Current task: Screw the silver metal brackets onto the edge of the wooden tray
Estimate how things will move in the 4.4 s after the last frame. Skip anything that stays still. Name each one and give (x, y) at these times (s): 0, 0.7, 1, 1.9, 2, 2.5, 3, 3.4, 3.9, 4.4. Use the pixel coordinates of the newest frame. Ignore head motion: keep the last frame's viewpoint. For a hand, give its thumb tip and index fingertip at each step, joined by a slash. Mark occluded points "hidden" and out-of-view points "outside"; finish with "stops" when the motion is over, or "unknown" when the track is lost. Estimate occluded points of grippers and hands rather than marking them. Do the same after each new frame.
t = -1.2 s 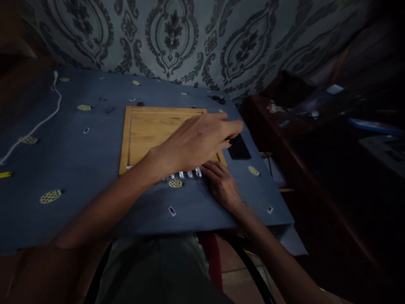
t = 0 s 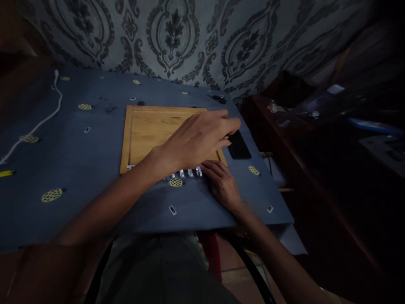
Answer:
yellow and black screwdriver: (225, 139) (225, 139) (225, 138) (223, 138) (223, 138) (219, 143) (220, 142) (219, 144) stops
left hand: (226, 139)/(226, 142) (225, 139)/(227, 145) (221, 139)/(227, 142) (218, 136)/(225, 139) (218, 137)/(226, 140) (222, 136)/(228, 139) (226, 139)/(230, 141) (221, 137)/(230, 141) (223, 137)/(233, 141) (225, 138)/(230, 142)

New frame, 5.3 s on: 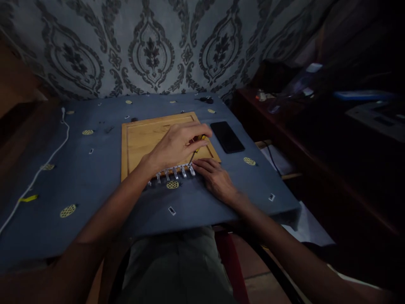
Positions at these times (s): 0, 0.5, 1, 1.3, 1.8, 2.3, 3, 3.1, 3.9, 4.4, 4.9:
left hand: (207, 141)/(212, 140) (202, 139)/(208, 132) (206, 142)/(210, 139) (204, 141)/(208, 139) (200, 139)/(205, 136) (201, 138)/(205, 137) (204, 142)/(208, 140) (206, 142)/(207, 140) (206, 141)/(210, 141) (205, 141)/(208, 143) (201, 136)/(205, 136)

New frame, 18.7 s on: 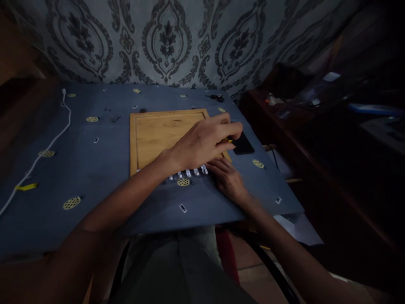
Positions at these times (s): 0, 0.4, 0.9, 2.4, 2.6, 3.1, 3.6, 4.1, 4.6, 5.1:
left hand: (227, 140)/(233, 144) (220, 137)/(236, 140) (228, 138)/(235, 137) (226, 137)/(236, 139) (227, 139)/(235, 138) (225, 139)/(234, 138) (226, 140)/(229, 140) (226, 140)/(232, 141) (231, 132)/(233, 133) (227, 138)/(230, 139)

